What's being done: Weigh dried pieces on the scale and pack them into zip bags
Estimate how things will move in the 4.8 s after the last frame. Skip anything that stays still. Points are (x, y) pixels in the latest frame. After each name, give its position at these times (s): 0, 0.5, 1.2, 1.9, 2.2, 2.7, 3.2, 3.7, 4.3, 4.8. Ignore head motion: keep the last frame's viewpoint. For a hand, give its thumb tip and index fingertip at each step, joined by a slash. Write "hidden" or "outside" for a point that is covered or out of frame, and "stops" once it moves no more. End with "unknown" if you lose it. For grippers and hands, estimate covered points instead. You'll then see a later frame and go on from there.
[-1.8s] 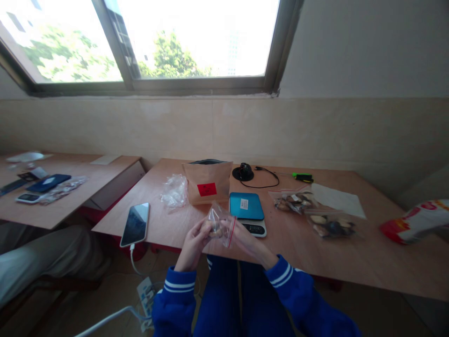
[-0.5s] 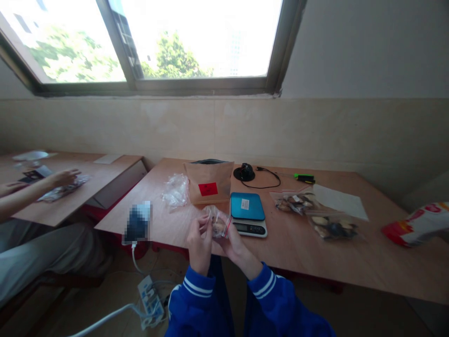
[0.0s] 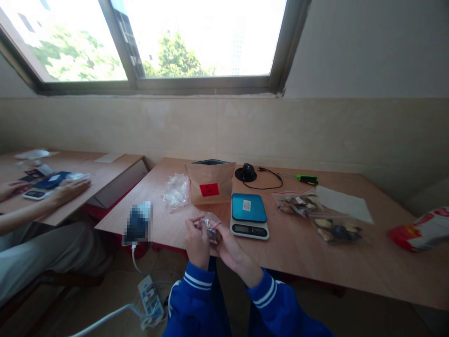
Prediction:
small clear zip bag: (210, 227) (202, 220) (197, 216) (170, 182) (175, 187) (179, 186) (173, 189) (173, 189) (173, 189) hidden
brown paper pouch with red label: (210, 183) (210, 183) (210, 183) (210, 183) (210, 183) (210, 183) (209, 185) (210, 192) stops
handful of brown dried slices: (213, 233) (211, 227) (217, 223) (221, 228) (222, 230) (235, 224) (231, 178) (215, 169) (213, 174) (216, 180)
left hand: (202, 221)/(201, 220) (196, 219)/(201, 212) (186, 217)/(193, 209) (162, 189)/(155, 178) (171, 198)/(170, 185) (182, 190)/(184, 187) (209, 181)/(209, 173) (214, 200)/(216, 201) (215, 201)/(216, 202) (212, 193)/(213, 192)
right hand: (211, 223)/(207, 223) (209, 216)/(206, 216) (219, 214)/(218, 213) (217, 216)/(215, 217) (218, 216)/(216, 217) (228, 206)/(226, 208) (222, 161)/(220, 165) (206, 160)/(203, 163) (206, 170)/(201, 168) (224, 184)/(205, 180)

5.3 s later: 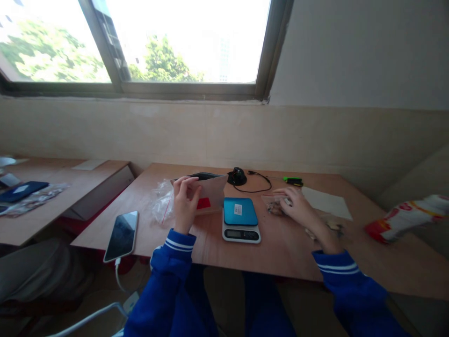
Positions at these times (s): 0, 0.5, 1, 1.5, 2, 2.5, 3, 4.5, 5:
clear zip bag with white label: (288, 203) (294, 204) (287, 244) (271, 259) (240, 248) (239, 251) stops
left hand: (198, 188)/(197, 179) (199, 191)/(193, 176) (255, 233)/(246, 218) (258, 253)/(250, 262) (246, 241)/(243, 248) (242, 241)/(242, 246) (243, 241)/(242, 249) (244, 245)/(243, 251) (243, 246)/(244, 250)
right hand: (280, 199)/(273, 194) (298, 208)/(297, 207) (299, 218)/(296, 219) (279, 230)/(279, 226) (249, 247)/(236, 233) (246, 248)/(234, 233) (249, 247)/(235, 233) (248, 249)/(233, 235) (243, 256)/(236, 230)

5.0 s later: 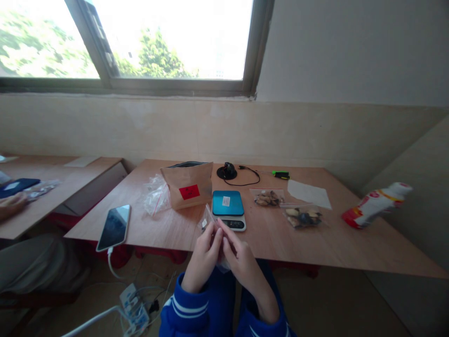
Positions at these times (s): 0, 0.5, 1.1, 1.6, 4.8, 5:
clear zip bag with white label: (214, 232) (213, 230) (204, 230) (207, 230) (197, 231) (197, 230)
left hand: (224, 230)/(225, 234) (225, 232)/(223, 241) (218, 233)/(213, 244) (214, 231)/(212, 243) (181, 223)/(191, 219) (184, 221)/(195, 216)
right hand: (223, 239)/(218, 217) (227, 233)/(225, 212) (234, 221)/(230, 206) (216, 240)/(215, 235) (189, 230)/(182, 219) (190, 229)/(184, 221)

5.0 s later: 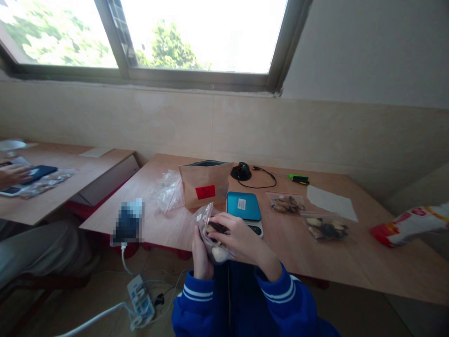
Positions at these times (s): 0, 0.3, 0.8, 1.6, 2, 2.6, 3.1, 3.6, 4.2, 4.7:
clear zip bag with white label: (213, 234) (218, 232) (212, 228) (207, 230) (207, 231) (207, 230) (208, 230) (206, 231) (204, 231) (210, 235)
clump of dark and pale dried pieces: (217, 227) (225, 225) (220, 215) (209, 151) (211, 159) (205, 169) (207, 168) hidden hidden hidden
left hand: (200, 224)/(211, 218) (204, 223)/(219, 216) (204, 223)/(214, 215) (195, 227)/(202, 221) (195, 228)/(202, 222) (196, 228)/(203, 222) (196, 227)/(203, 222) (195, 228)/(202, 222) (192, 229)/(199, 222) (191, 231)/(203, 222)
right hand: (210, 235)/(204, 226) (216, 231)/(211, 227) (217, 220)/(215, 210) (209, 151)/(210, 145) (209, 163)/(206, 159) (207, 172)/(203, 170) (207, 168)/(205, 168) (204, 168)/(207, 175) (212, 167)/(207, 167) (213, 230)/(208, 226)

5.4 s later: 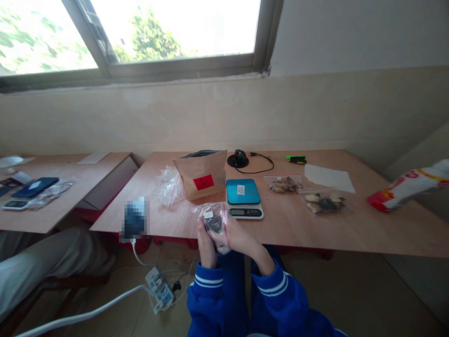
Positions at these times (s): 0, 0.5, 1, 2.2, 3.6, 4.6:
clear zip bag with white label: (214, 225) (215, 225) hidden (209, 222) (207, 184) (207, 188)
pinch of brown and dark dried pieces: hidden (218, 229) (214, 218) (209, 151) hidden hidden
right hand: (209, 230)/(205, 213) (208, 228)/(200, 221) (212, 221)/(206, 224) (213, 152)/(198, 154) (195, 156)/(205, 164) (206, 202)/(201, 196)

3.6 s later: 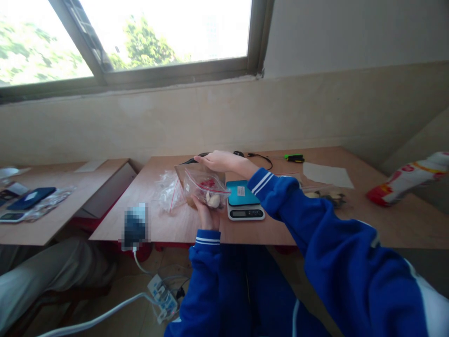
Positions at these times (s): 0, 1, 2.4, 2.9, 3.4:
clear zip bag with white label: (206, 187) (207, 191) hidden hidden (209, 197)
bunch of pale and dark dried slices: (213, 198) (215, 196) (212, 165) (202, 145) (200, 156)
right hand: (194, 159)/(204, 167) (206, 205)/(201, 199) (213, 156)/(209, 157) (190, 147)/(189, 147) (203, 151)/(199, 153)

